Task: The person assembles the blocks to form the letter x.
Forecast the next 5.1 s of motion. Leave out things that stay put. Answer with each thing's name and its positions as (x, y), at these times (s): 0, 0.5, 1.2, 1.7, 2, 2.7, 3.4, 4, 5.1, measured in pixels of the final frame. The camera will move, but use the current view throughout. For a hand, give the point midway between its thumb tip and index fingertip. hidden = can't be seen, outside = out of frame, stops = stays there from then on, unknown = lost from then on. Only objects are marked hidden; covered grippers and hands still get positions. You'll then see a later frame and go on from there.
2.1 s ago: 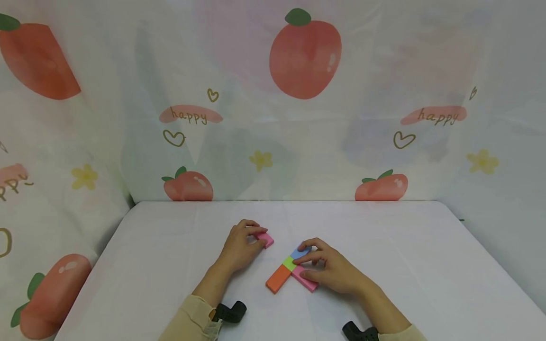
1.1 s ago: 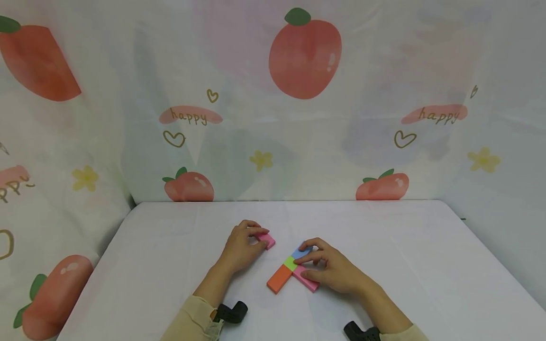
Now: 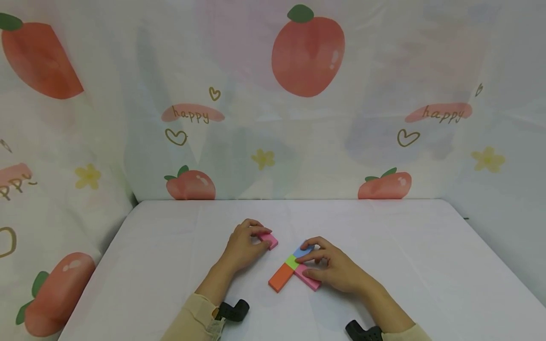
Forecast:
left hand: (280, 237) (281, 237) (280, 238) (282, 239) (282, 239) (284, 241) (286, 244) stops

